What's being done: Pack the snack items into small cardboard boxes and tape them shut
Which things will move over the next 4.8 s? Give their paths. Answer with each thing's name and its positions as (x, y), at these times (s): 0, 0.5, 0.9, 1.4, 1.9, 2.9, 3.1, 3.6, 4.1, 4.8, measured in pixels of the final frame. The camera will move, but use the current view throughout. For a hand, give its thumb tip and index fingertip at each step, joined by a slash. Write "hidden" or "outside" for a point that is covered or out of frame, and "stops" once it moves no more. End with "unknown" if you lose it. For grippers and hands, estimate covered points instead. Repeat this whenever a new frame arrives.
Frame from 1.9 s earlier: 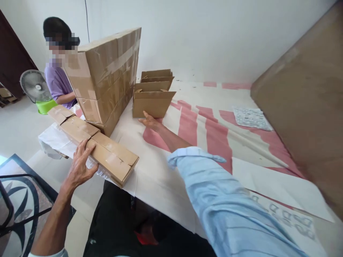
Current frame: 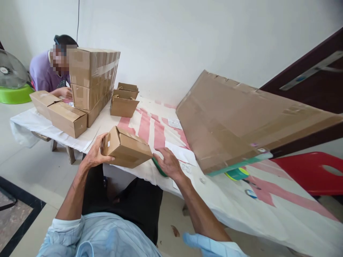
green utility knife: (159, 168) (164, 153) (141, 144) (137, 144) (153, 143) (176, 141) (157, 154) hidden hidden (156, 167)
left hand: (114, 158)/(108, 133) (110, 159)/(103, 137) (108, 164)/(105, 139) (107, 165)/(109, 141) (109, 165)/(110, 141) (105, 163)/(106, 137) (105, 163)/(104, 134) stops
right hand: (154, 155)/(153, 152) (165, 156)/(161, 155) (142, 145)/(139, 147) (138, 144)/(136, 147) unknown

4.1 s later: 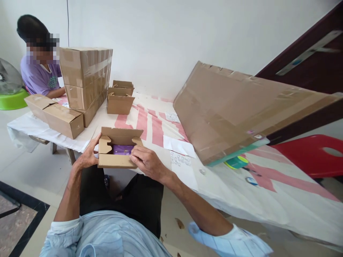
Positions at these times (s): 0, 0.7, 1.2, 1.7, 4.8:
small cardboard box: (120, 149) (121, 150) (122, 149) (126, 149) (141, 128)
purple packet: (123, 150) (120, 150) (125, 145) (140, 126) (117, 109)
left hand: (106, 160)/(101, 133) (106, 162)/(102, 133) (106, 162)/(102, 133) (105, 147)/(104, 123) (113, 131)/(113, 131)
right hand: (131, 155)/(130, 162) (127, 150)/(126, 152) (130, 140)/(130, 144) (143, 116)/(148, 119) (156, 122)/(154, 123)

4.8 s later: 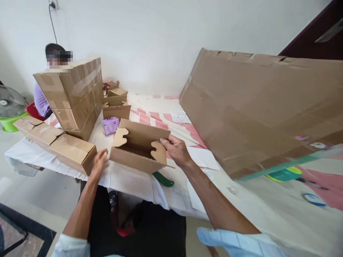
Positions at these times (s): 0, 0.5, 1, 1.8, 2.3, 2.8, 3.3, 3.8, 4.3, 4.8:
small cardboard box: (139, 148) (113, 133) (111, 127) (108, 119) stops
small cardboard box with sticker: (73, 153) (73, 153) (73, 153) (79, 148) (124, 166) (122, 172) (125, 170) (129, 177) (124, 171) (124, 179)
small taped cardboard box: (45, 136) (45, 136) (45, 136) (45, 136) (75, 147) (73, 150) (72, 153) (65, 166) stops
green utility knife: (163, 179) (163, 179) (163, 179) (163, 179) (155, 169) (154, 178) (152, 190) (150, 211) stops
small white sticker: hidden hidden hidden hidden hidden hidden hidden (104, 181) (109, 165) (118, 169)
left hand: (108, 152)/(110, 150) (122, 148)/(118, 144) unknown
right hand: (157, 139)/(156, 138) (133, 125)/(133, 125) (142, 151)/(141, 149) (147, 177)/(143, 171) (154, 174)/(150, 167) (149, 174)/(148, 162) (144, 171)/(145, 156) (153, 169)/(150, 159) (154, 172)/(150, 170) (124, 172)/(121, 173)

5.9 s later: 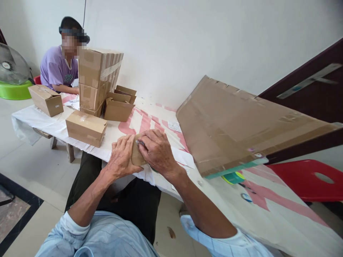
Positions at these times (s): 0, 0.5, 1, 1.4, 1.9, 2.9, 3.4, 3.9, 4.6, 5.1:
small white sticker: (137, 141) (134, 145) (135, 145) (134, 145) (134, 145) (136, 146) (137, 147) (139, 147) (140, 148) (144, 150)
left hand: (140, 168)/(137, 135) (138, 172)/(136, 141) (139, 172)/(137, 143) (137, 171)/(136, 144) (137, 170)/(136, 144) (139, 170)/(137, 138) (141, 171)/(138, 138) (143, 172)/(141, 140) stops
right hand: (140, 142)/(138, 145) (149, 143)/(145, 133) (149, 143)/(145, 135) (149, 143)/(144, 135) (149, 143)/(144, 135) (143, 142)/(137, 142) (140, 142)/(139, 147) (141, 143)/(140, 146) (142, 144)/(141, 148) (147, 145)/(145, 151)

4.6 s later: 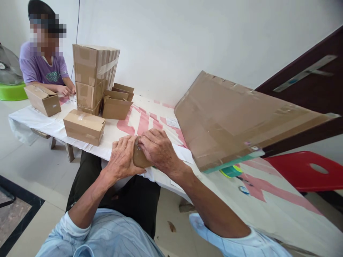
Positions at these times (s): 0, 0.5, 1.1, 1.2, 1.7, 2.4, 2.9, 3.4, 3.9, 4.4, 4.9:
small cardboard box with sticker: (141, 152) (141, 152) (136, 140) (135, 139) (138, 139) (138, 140) (138, 143) (138, 145) (135, 145) (129, 145) (132, 149)
small white sticker: (139, 146) (142, 147) (205, 154) (211, 164) (185, 164) (185, 164) hidden hidden hidden hidden hidden
left hand: (142, 170)/(140, 138) (141, 169)/(139, 137) (126, 155)/(126, 130) (126, 153)/(124, 128) (129, 152)/(127, 125) (127, 154)/(127, 127) (126, 160)/(129, 134) (128, 163)/(132, 136) (126, 163)/(129, 139) (115, 157)/(111, 133) (117, 156)/(111, 138)
right hand: (140, 141)/(139, 145) (145, 142)/(144, 148) (205, 154)/(205, 157) (210, 162)/(210, 165) (186, 166)/(185, 166) (184, 166)/(183, 165) (187, 158)/(184, 158) (165, 140)/(161, 142) (154, 144)/(150, 145) (160, 155)/(158, 154) (150, 161)/(151, 161)

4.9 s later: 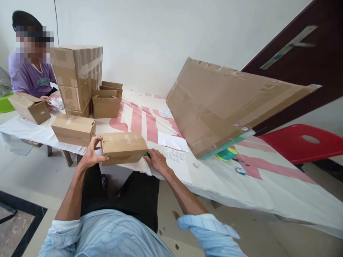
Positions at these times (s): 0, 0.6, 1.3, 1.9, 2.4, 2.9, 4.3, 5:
green utility knife: (148, 155) (138, 138) (127, 136) (159, 138) (152, 155) hidden (152, 160) (152, 160)
light blue snack bag: hidden hidden hidden hidden hidden (126, 151) (122, 149) (131, 129)
left hand: (109, 158)/(102, 140) (108, 160)/(106, 140) (109, 161)/(108, 141) (108, 161)/(108, 139) (106, 161)/(106, 132) (107, 159)/(106, 131) (107, 160)/(105, 132) (119, 137)/(120, 116)
right hand: (145, 156)/(146, 156) (142, 137)/(142, 141) (128, 134)/(130, 137) (160, 136)/(161, 139) (153, 148)/(150, 150) (135, 160)/(134, 161) (129, 144)/(129, 147) (140, 120)/(140, 125)

